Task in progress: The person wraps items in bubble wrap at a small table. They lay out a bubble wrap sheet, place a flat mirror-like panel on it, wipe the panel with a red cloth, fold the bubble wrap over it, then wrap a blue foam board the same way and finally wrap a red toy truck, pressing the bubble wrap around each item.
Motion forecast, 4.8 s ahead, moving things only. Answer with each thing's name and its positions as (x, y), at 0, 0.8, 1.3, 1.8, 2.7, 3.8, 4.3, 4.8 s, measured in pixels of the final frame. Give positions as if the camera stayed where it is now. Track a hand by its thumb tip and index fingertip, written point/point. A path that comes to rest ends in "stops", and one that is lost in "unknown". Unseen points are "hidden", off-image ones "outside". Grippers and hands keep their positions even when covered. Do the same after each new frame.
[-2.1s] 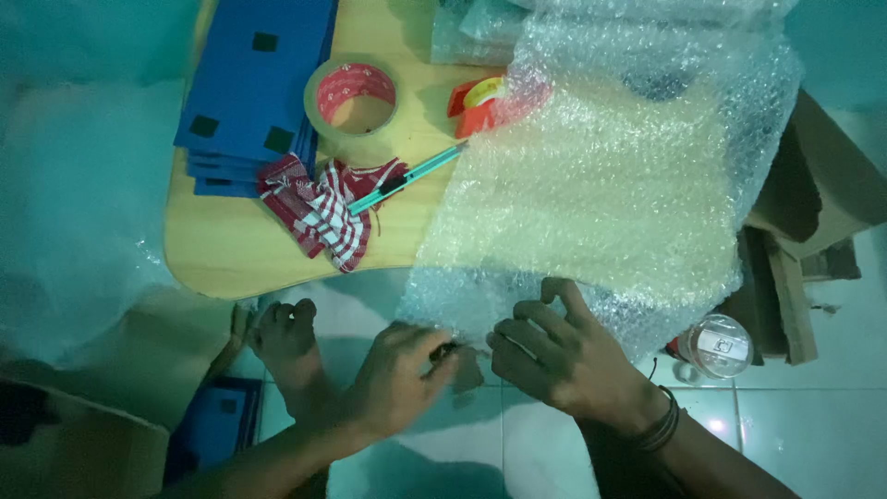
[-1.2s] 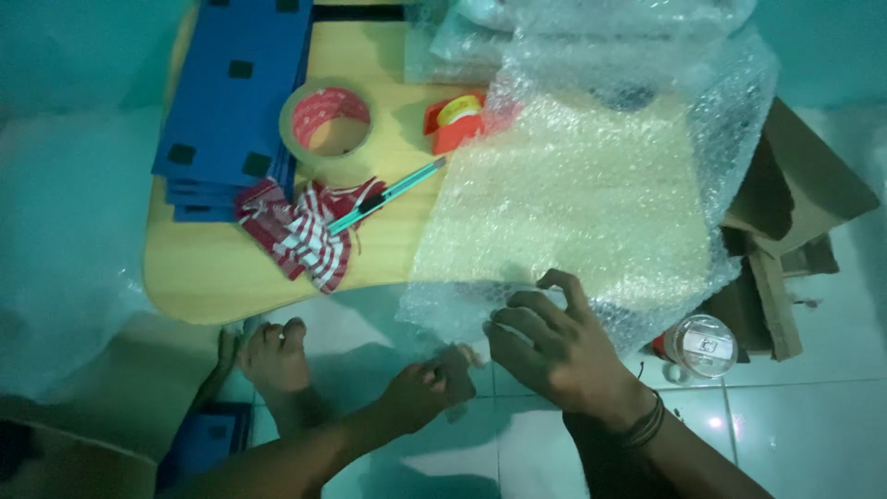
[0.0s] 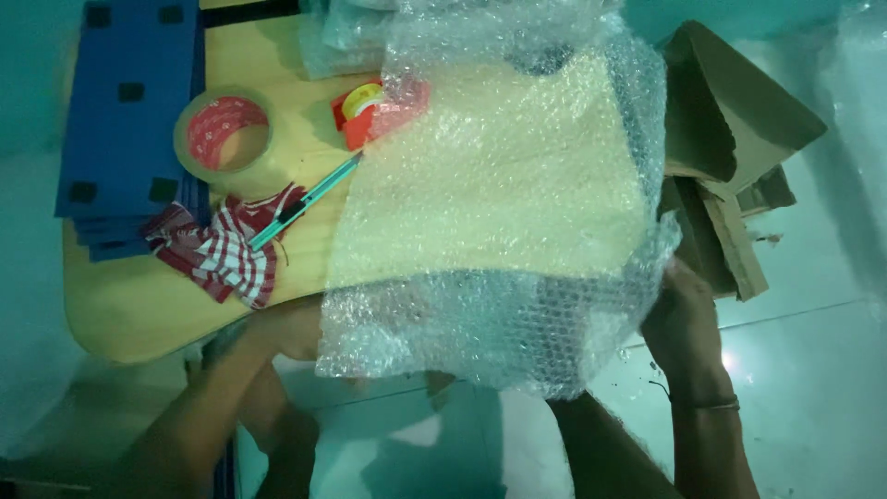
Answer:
clear bubble wrap sheet: (496, 201) (516, 209) (547, 167) (503, 83) (489, 90) (456, 116) (460, 94) (464, 92)
left hand: (339, 322)/(336, 320) (313, 156)/(393, 127) (478, 70)/outside outside outside (458, 27)/outside (496, 18)/outside (505, 83)/(515, 12)
right hand: (663, 263)/(632, 252) (665, 285)/(653, 283) (677, 285)/(673, 266) (677, 156)/(669, 159) outside (488, 208)/(493, 131) (512, 250)/(518, 189) (522, 197)/(546, 151)

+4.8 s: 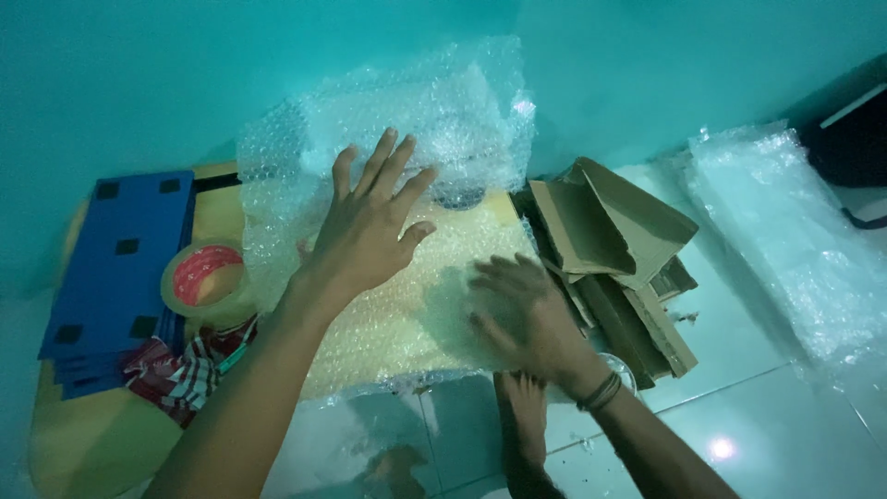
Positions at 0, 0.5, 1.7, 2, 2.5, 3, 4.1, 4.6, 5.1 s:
clear bubble wrap sheet: (399, 233) (398, 235) (389, 236) (389, 237) (392, 238) (395, 244) (383, 247) (388, 245) (398, 246)
left hand: (430, 223)/(430, 175) (477, 141)/(509, 104) (477, 153)/(497, 88) (478, 154)/(497, 88) (476, 155)/(497, 88) (476, 154)/(495, 88) (474, 160)/(496, 101) (493, 162)/(507, 114) (511, 140)/(505, 136)
right hand: (460, 309)/(476, 267) (519, 123)/(522, 99) (517, 122)/(505, 111) (515, 129)/(511, 119) (516, 126)/(511, 119) (516, 121)/(515, 118) (534, 122)/(542, 120) (556, 121)/(548, 123) (551, 120)/(544, 125)

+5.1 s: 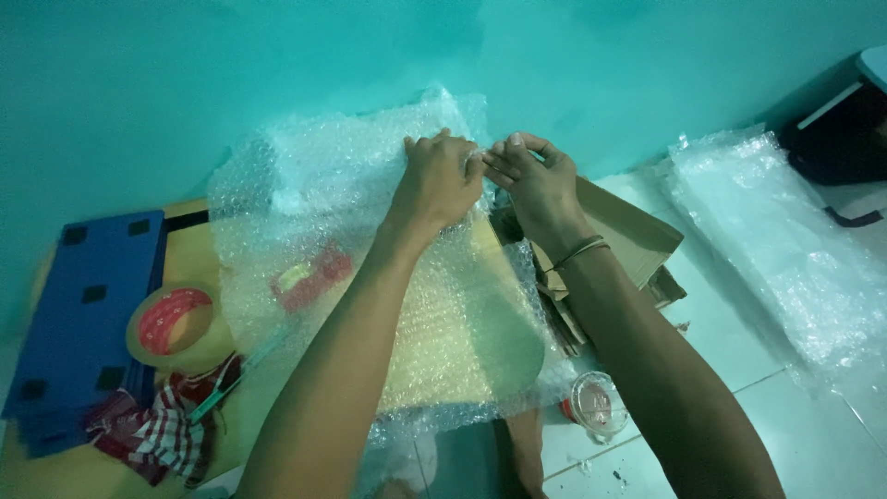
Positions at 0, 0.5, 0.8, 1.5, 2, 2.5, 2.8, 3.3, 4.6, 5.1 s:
left hand: (480, 158)/(475, 154) (466, 146)/(477, 154) (459, 135)/(477, 150) (465, 162)/(471, 174) (486, 152)/(470, 153) (512, 254)/(519, 238) (449, 414)/(458, 397) outside unknown
right hand: (518, 136)/(513, 141) (502, 157)/(496, 157) (508, 163)/(501, 167) (511, 157)/(511, 160) (586, 138)/(593, 139) (538, 299)/(542, 284) (439, 388)/(454, 372) (375, 479)/(395, 443) outside outside

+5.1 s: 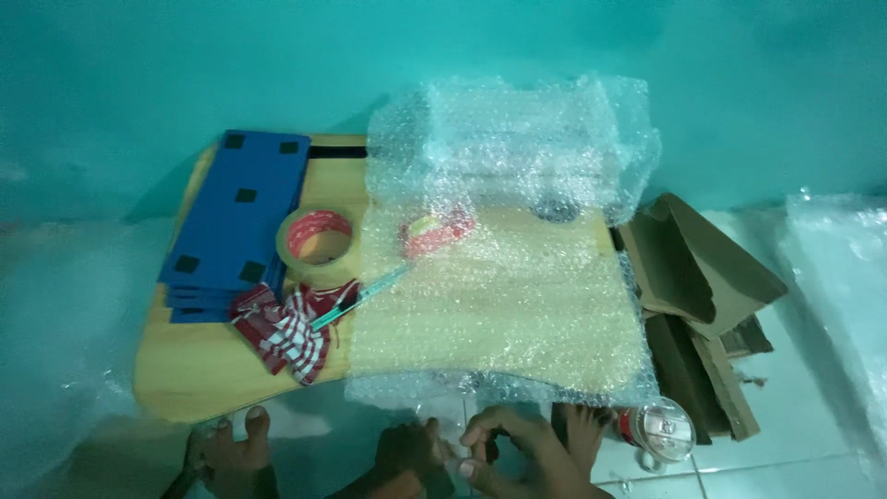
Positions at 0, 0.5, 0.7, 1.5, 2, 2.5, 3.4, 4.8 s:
mirror panel with blue backing: (244, 202) (244, 202) (244, 202) (279, 191) (294, 199) (292, 201) (492, 242) (520, 302)
right hand: (454, 471)/(469, 455) (475, 453)/(483, 443) (448, 435)/(458, 424) (326, 177)/(236, 147) (326, 196)/(245, 157) (338, 198)/(236, 148) (547, 305)/(512, 189) (598, 371)/(573, 250)

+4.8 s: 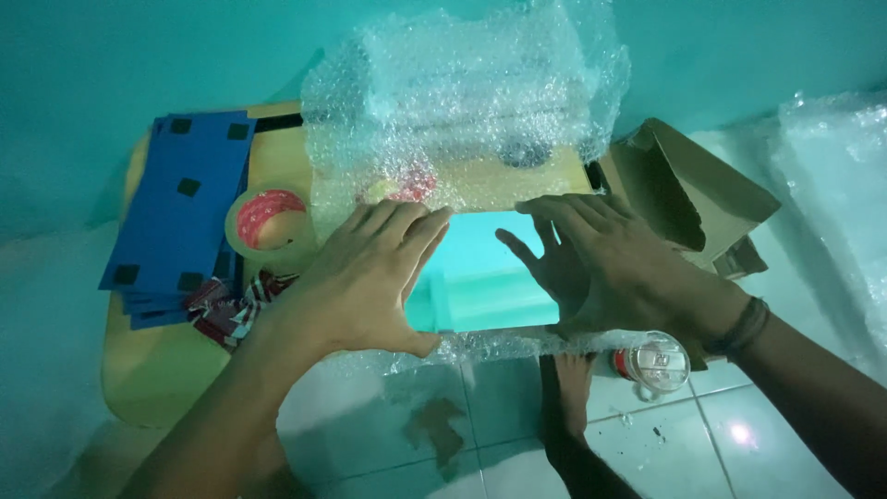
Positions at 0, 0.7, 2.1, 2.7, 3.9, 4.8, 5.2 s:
red and white checked cloth: (233, 308) (233, 308) (260, 312) (213, 269) (552, 225) (415, 284) (533, 272)
left hand: (431, 352)/(440, 212) (446, 344)/(449, 243) (232, 357)/(263, 337) (194, 305)/(196, 272) (572, 252)/(591, 238) (396, 313)/(421, 307) (533, 298)/(547, 294)
right hand: (567, 335)/(525, 210) (559, 340)/(523, 225) (600, 326)/(570, 218) (599, 337)/(582, 227) (605, 324)/(590, 208) (611, 330)/(574, 233) (603, 330)/(573, 224)

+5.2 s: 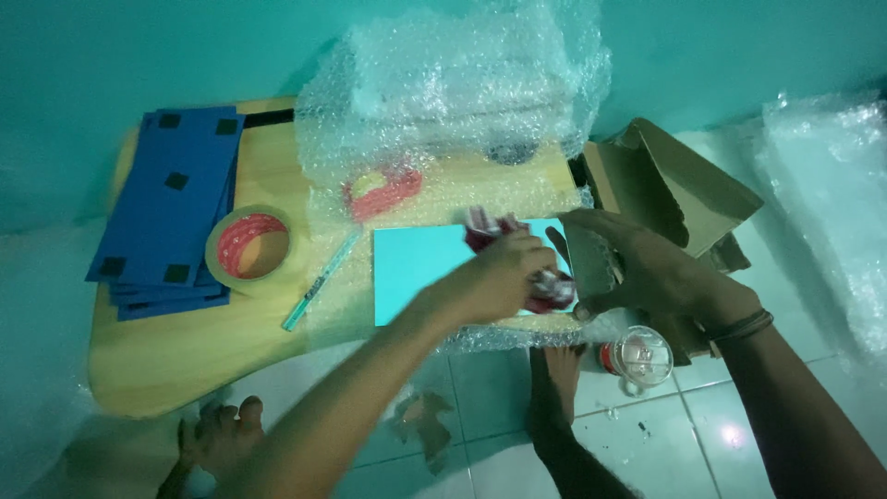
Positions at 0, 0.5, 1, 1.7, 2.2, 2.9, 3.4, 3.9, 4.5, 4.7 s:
mirror panel with blue backing: (468, 270) (472, 275) (478, 271) (493, 271) (492, 262) stops
red and white checked cloth: (524, 263) (441, 257) (416, 267) (435, 283) (515, 242) (556, 264) (540, 267) (478, 311) (423, 269) (455, 266)
left hand: (523, 290)/(537, 285) (443, 313)/(448, 285) (392, 283)/(419, 250) (433, 296)/(447, 284) (515, 249)/(534, 236) (568, 249)/(562, 244) (538, 265)/(550, 264) (465, 299)/(475, 307) (409, 259)/(413, 249) (443, 252)/(456, 230)
right hand: (591, 321)/(563, 218) (583, 322)/(564, 224) (591, 319)/(567, 230) (589, 322)/(566, 229) (601, 310)/(600, 198) (581, 307)/(608, 249) (599, 314)/(590, 276) (578, 305)/(601, 280) (589, 314)/(601, 282) (585, 315)/(592, 285)

